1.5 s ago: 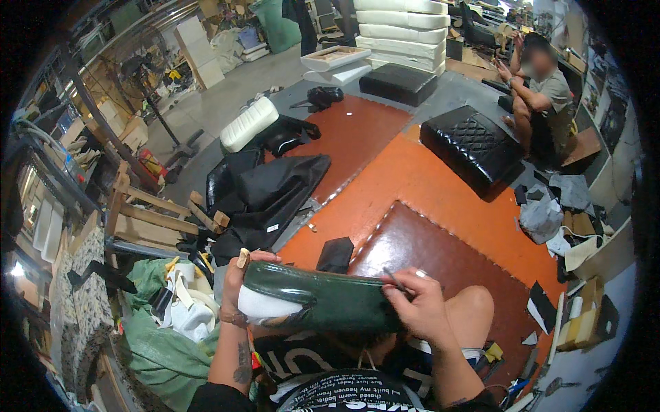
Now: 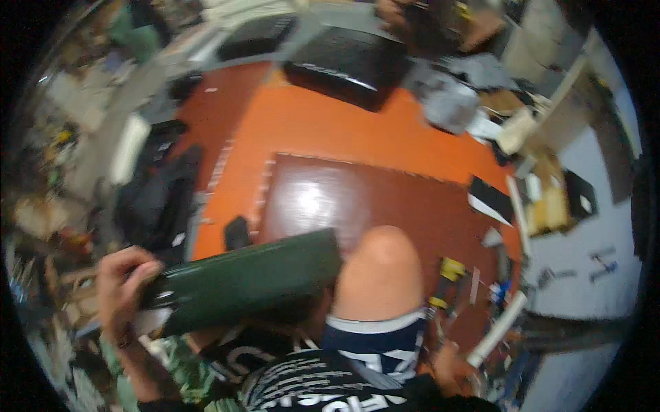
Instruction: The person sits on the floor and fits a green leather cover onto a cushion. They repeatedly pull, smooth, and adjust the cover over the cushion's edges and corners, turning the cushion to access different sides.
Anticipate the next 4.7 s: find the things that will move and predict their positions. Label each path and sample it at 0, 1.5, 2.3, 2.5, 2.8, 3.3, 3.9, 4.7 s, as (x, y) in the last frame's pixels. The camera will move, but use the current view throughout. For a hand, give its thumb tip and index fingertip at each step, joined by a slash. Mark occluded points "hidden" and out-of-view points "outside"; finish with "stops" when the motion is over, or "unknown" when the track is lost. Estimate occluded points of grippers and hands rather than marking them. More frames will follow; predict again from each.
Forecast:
cushion with green leather cover: (245, 283) (204, 312) (178, 297) (184, 291) (190, 285) (209, 290) (204, 298) (229, 292)
metal scissors: (438, 335) (257, 270) (433, 194) (486, 248) hidden hidden hidden hidden
left hand: (149, 267)/(146, 268) (179, 272)/(170, 269) (93, 277)/(111, 249) (111, 294)/(131, 266) (114, 290)/(135, 265) (109, 285)/(146, 278) (110, 295)/(147, 282) (110, 297)/(144, 283)
right hand: (432, 340)/(435, 336) (287, 307)/(283, 277) (415, 229)/(429, 208) (473, 264)/(478, 261) (464, 282)/(470, 274) (270, 186)/(263, 161) (267, 280)/(240, 270) (316, 187)/(334, 162)

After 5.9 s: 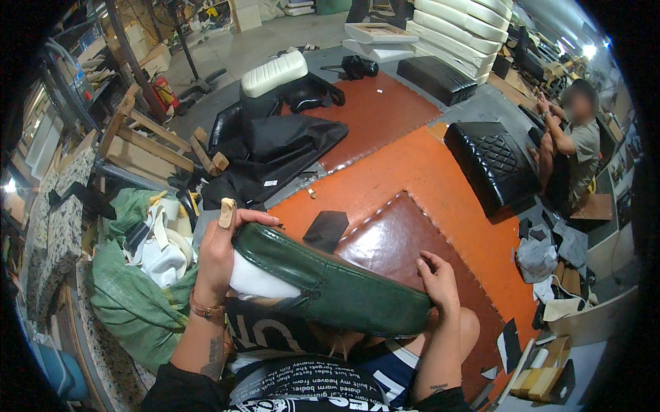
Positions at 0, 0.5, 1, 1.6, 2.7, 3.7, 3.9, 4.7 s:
cushion with green leather cover: (328, 285) (330, 285) (329, 286) (331, 285) (428, 264) (386, 275) (381, 271) (380, 266)
left hand: (225, 204)/(271, 221) (222, 204)/(269, 220) (210, 209)/(263, 231) (210, 202)/(263, 222) (347, 208)/(369, 216) (357, 223)/(352, 225) (363, 233)/(351, 230) (361, 243)/(363, 236)
right hand: (418, 262)/(421, 253) (418, 262)/(420, 254) (416, 264)/(419, 255) (421, 259)/(427, 246) (468, 337)/(476, 328) (404, 223)/(410, 218) (385, 218)/(396, 224) (375, 241)/(379, 234)

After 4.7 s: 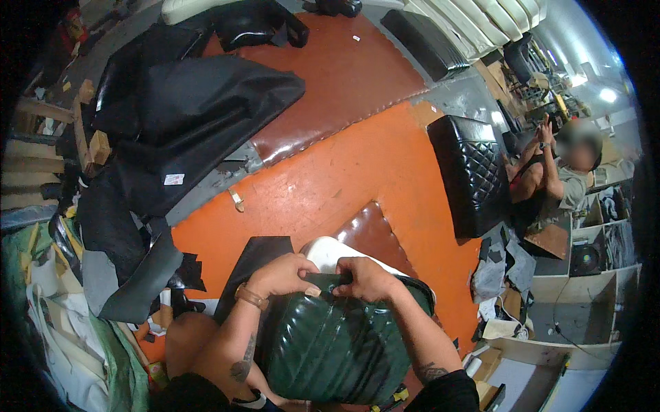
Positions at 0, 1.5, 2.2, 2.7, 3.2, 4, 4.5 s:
cushion with green leather cover: (342, 330) (347, 331) (355, 332) (362, 315) (337, 283) (362, 275) (362, 274)
left hand: (316, 293)/(315, 275) (385, 278)/(364, 257) (369, 253)/(348, 249) (356, 224)/(338, 221) (316, 213)/(297, 210) (402, 252)/(390, 249) (393, 237)/(378, 246)
right hand: (335, 294)/(340, 278) (394, 288)/(401, 276) (401, 280)/(401, 276) (416, 282)/(416, 275) (394, 248)/(392, 253) (394, 268)/(399, 259) (395, 258)/(397, 251)

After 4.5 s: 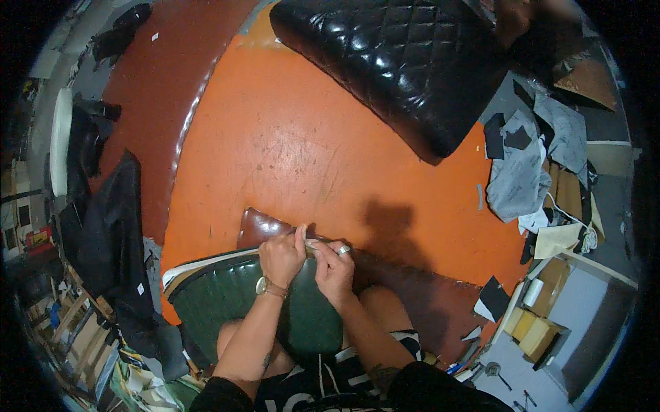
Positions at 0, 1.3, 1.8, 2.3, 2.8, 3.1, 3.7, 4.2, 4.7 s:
cushion with green leather cover: (263, 307) (275, 297) (276, 303) (277, 304) (273, 304) (273, 309) (277, 297) (275, 296) (273, 304)
left hand: (303, 228)/(293, 246) (307, 248)/(296, 249) (304, 247)/(296, 251) (306, 245)/(293, 252) (312, 233)/(294, 248) (314, 230)/(296, 243) (318, 228)/(298, 237) (312, 229)/(290, 240) (300, 236)/(281, 246)
right hand: (317, 252)/(315, 244) (321, 250)/(318, 248) (319, 272)/(322, 277) (320, 267)/(318, 273) (315, 267)/(314, 273) (315, 260)/(317, 270) (331, 280)/(331, 283) (329, 289)/(327, 282) (325, 299)/(324, 294)

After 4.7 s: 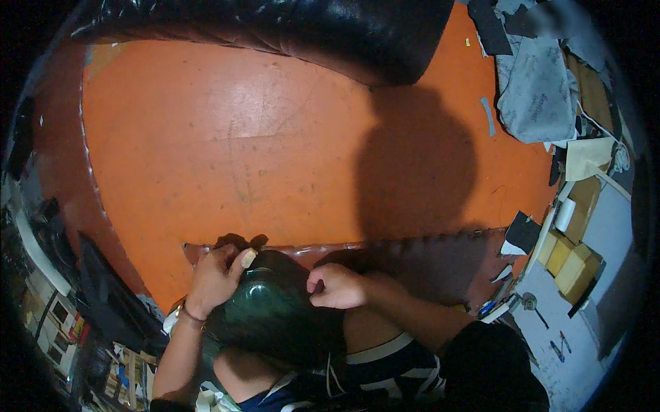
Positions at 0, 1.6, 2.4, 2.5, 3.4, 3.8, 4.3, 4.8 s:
cushion with green leather cover: (266, 314) (259, 308) (259, 312) (260, 310) (272, 297) (266, 306) (270, 308) (261, 303)
left hand: (250, 251)/(238, 264) (193, 364)/(196, 360) (213, 338)/(228, 329) (223, 339)/(239, 329) (223, 330)/(213, 326) (203, 325)/(198, 321) (193, 314)/(209, 314) (209, 334)/(199, 331)
right hand: (313, 301)/(311, 291) (430, 217)/(443, 198) (415, 186)/(414, 185) (401, 185)/(402, 179) (219, 322)/(210, 323) (207, 321)/(197, 319) (200, 316)/(197, 310) (200, 308)/(203, 303)

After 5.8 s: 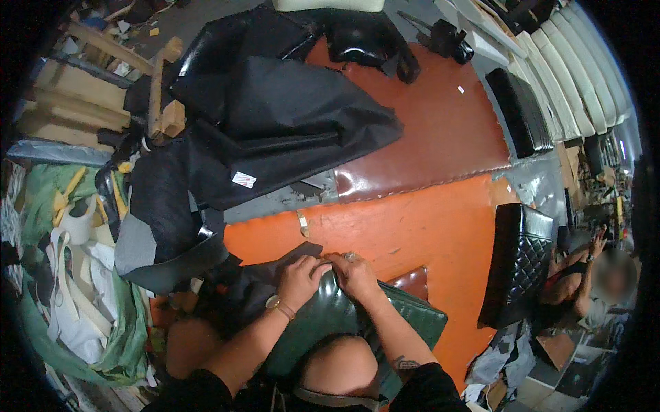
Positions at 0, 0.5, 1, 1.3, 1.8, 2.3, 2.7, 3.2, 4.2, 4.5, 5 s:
cushion with green leather cover: (345, 324) (342, 320) (340, 319) (343, 319) (338, 320) (339, 319) (350, 333) (349, 355) outside outside outside
left hand: (327, 267)/(318, 263) (319, 251)/(311, 262) (317, 246)/(315, 258) (315, 246)/(314, 261) (317, 248)/(314, 261) (304, 252)/(300, 251) (295, 292)/(295, 294) (327, 332)/(302, 293) outside outside outside
right hand: (336, 268)/(330, 258) (331, 265)/(326, 266) (334, 269)/(328, 263) (331, 267)/(328, 267) (327, 263)/(322, 259) (318, 247)/(329, 252) (342, 240)/(350, 249) (359, 275)/(370, 280) outside outside outside

